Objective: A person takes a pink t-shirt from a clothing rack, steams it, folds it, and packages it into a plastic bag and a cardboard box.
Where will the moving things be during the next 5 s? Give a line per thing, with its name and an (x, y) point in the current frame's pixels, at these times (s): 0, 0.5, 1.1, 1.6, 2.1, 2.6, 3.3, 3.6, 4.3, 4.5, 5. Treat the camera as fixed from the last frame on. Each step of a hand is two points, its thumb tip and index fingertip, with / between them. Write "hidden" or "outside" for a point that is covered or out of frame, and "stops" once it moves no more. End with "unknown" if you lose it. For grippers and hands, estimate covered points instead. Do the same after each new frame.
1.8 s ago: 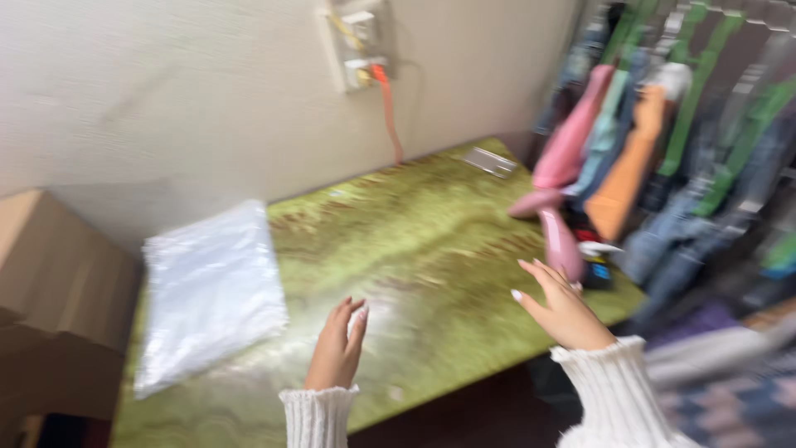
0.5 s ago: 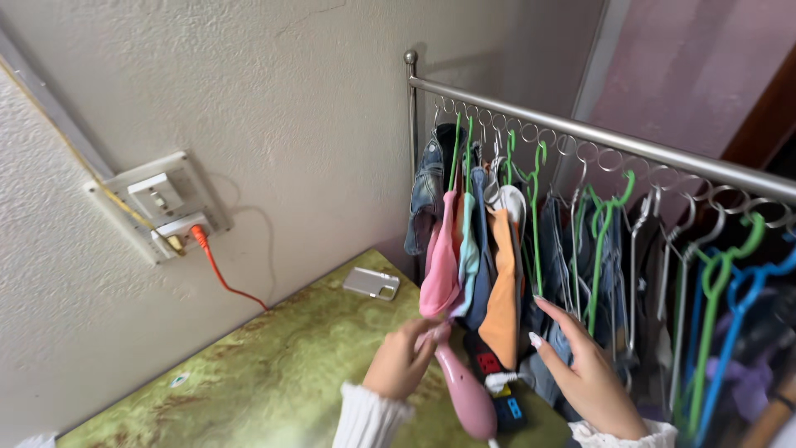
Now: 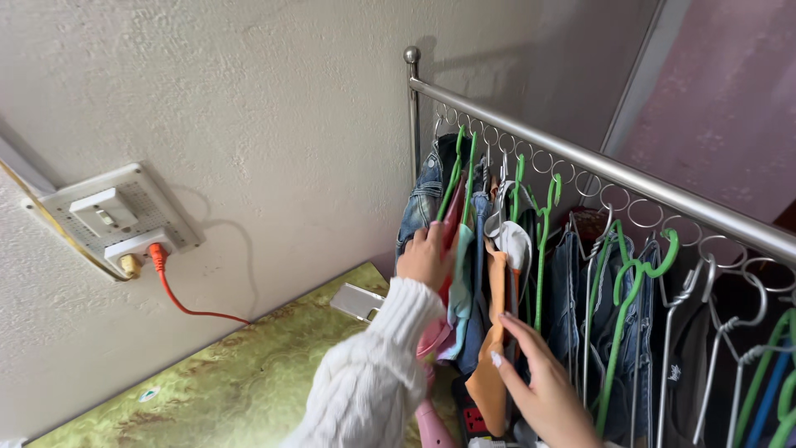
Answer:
pink t-shirt: (444, 280) (448, 259) (372, 236) outside outside outside outside hidden hidden hidden hidden
green plastic hanger: (451, 184) (452, 176) (298, 197) outside outside outside outside (347, 312) (425, 191) (445, 181) (456, 181)
left hand: (457, 241)/(440, 227) (428, 240)/(444, 212) (295, 321)/(298, 287) outside outside outside outside (289, 407)/(283, 346) (401, 245)/(389, 253) (426, 228)/(416, 234) (419, 235)/(423, 234)
right hand: (497, 356)/(500, 315) (493, 360)/(490, 318) (481, 360)/(478, 320) outside/(57, 421) outside outside (235, 443)/(255, 407) (352, 324)/(350, 330) (447, 273)/(467, 266) (455, 278)/(474, 270) (469, 278)/(488, 268)

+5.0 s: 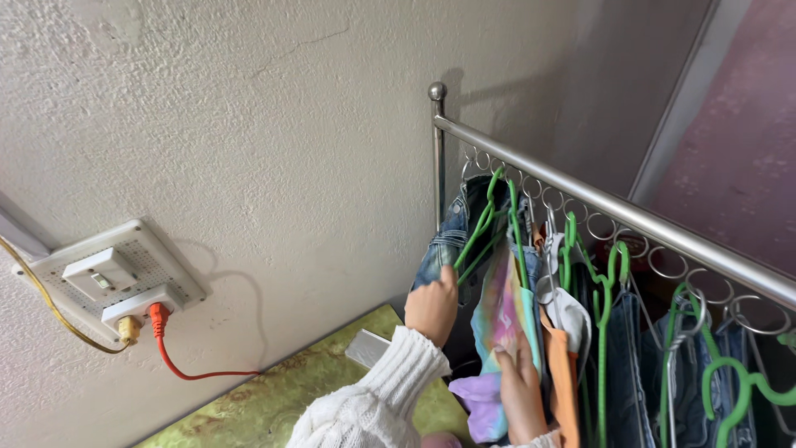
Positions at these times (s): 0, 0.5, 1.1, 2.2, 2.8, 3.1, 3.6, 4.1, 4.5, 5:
green plastic hanger: (483, 227) (496, 252) hidden hidden hidden hidden hidden hidden hidden hidden
left hand: (441, 287)/(445, 285) (447, 380)/(428, 344) outside outside unknown
right hand: (500, 347)/(521, 330) (493, 365)/(504, 338) outside outside unknown

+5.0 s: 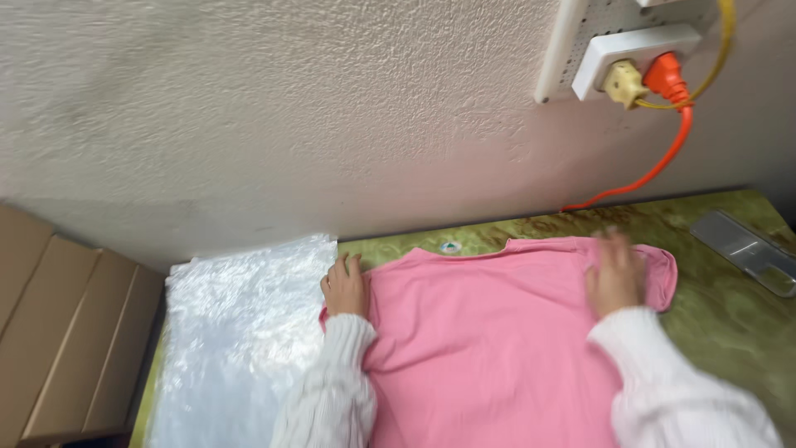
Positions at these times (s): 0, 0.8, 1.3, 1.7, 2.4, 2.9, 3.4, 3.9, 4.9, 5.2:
pink t-shirt: (491, 348) (493, 336) (503, 361) (514, 387) (510, 419) stops
pink handheld steamer: outside outside outside outside outside outside (630, 373) (572, 301) (574, 310) (645, 414)
left hand: (368, 272)/(358, 250) (476, 336)/(454, 293) (499, 432)/(466, 380) outside/(431, 412) outside outside outside outside outside outside
right hand: (593, 265)/(596, 228) (502, 322)/(518, 286) (538, 404)/(557, 364) (585, 443)/(611, 403) outside outside (651, 407)/(659, 412) (583, 324)/(601, 330) (583, 339)/(601, 337) outside

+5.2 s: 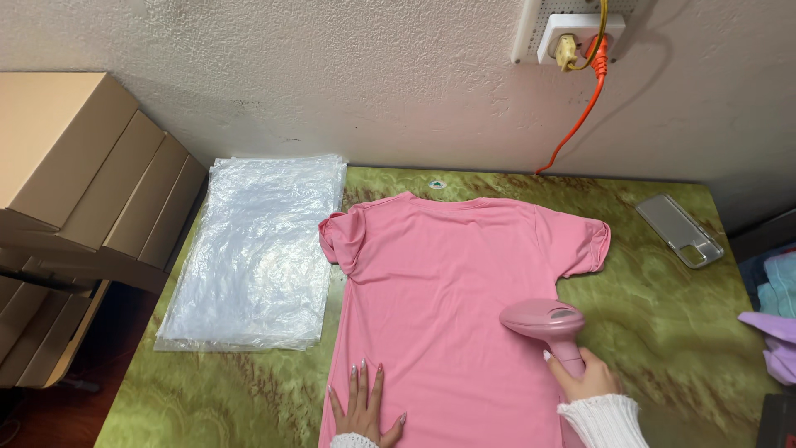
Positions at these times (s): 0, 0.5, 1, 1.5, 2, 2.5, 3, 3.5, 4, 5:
pink t-shirt: (454, 324) (454, 324) (454, 324) (454, 324) (454, 324) (452, 298) (448, 290) (434, 287) stops
pink handheld steamer: (560, 346) (469, 244) (481, 342) (438, 263) (444, 323) (424, 259) (432, 286) (423, 258) (419, 254) (418, 274)
left hand: (409, 413)/(380, 362) (408, 408)/(378, 365) (360, 278)/(361, 247) (349, 273)/(349, 245) (344, 270)/(343, 245) (339, 231)/(335, 231) (324, 246)/(323, 246) (355, 269)/(358, 242) (333, 261)/(336, 232) (330, 253)/(318, 225)
right hand: (549, 358)/(568, 377) (451, 251)/(469, 255) (460, 353)/(480, 361) (416, 271)/(436, 278) (423, 329)/(440, 334) (392, 259)/(419, 259) (404, 290)/(428, 290) (395, 264)/(424, 259) (394, 256)/(416, 260) (395, 278)/(417, 283)

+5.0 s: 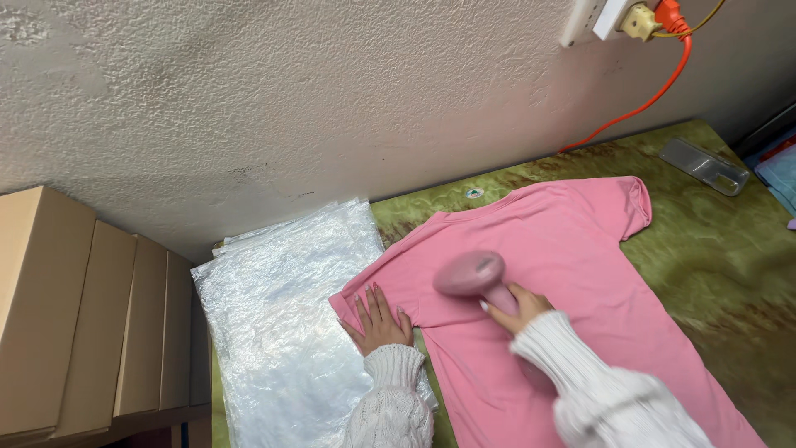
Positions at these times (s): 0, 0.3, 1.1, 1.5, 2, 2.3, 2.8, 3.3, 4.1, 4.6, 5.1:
pink t-shirt: (560, 311) (560, 311) (560, 311) (560, 311) (560, 311) (562, 287) (587, 274) (557, 280) stops
pink handheld steamer: (491, 292) (544, 337) (612, 331) (579, 255) (585, 276) (598, 270) (620, 265) (618, 264) (639, 264) (639, 264) (653, 237)
left hand: (398, 306)/(372, 280) (401, 306)/(371, 281) (508, 390)/(488, 348) (514, 367)/(486, 335) (609, 294)/(583, 296) (624, 285)/(596, 288) (645, 285)/(615, 286) (643, 286)/(615, 286) (668, 283)/(630, 278) (668, 286)/(631, 276) (684, 251)/(640, 247)
right hand: (486, 308)/(505, 304) (540, 354)/(555, 357) (606, 345)/(619, 352) (565, 255)/(581, 257) (635, 205)/(645, 201) (619, 205)/(615, 208) (645, 196)/(627, 183) (613, 189)/(611, 188) (643, 223)/(644, 192) (645, 221)/(634, 202) (643, 224)/(632, 202)

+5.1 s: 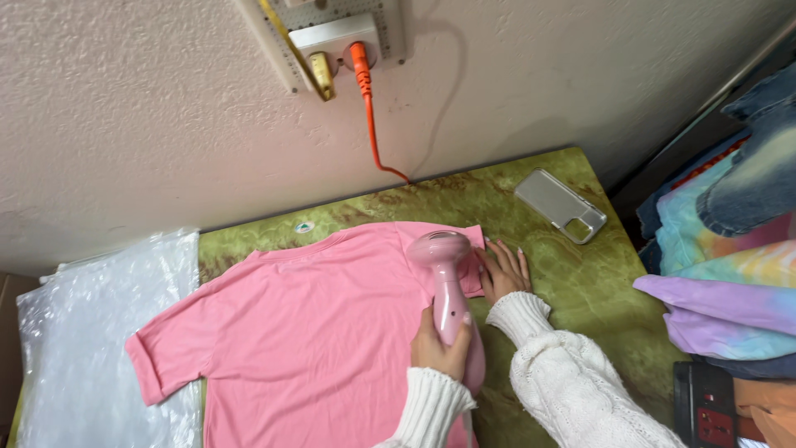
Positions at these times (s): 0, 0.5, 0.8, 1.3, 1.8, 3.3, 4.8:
pink handheld steamer: (448, 296) (446, 310) (447, 306) (447, 302) (445, 292) (434, 343) (383, 364)
left hand: (465, 318)/(443, 304) (462, 332)/(444, 329) (463, 330)/(445, 327) (461, 324)/(438, 311) (459, 311)/(441, 315) (454, 378)/(426, 359) outside
right hand: (481, 269)/(473, 243) (485, 266)/(474, 245) (487, 269)/(476, 246) (484, 269)/(478, 245) (482, 269)/(477, 243) (429, 355)/(469, 291) (363, 358)/(404, 296)

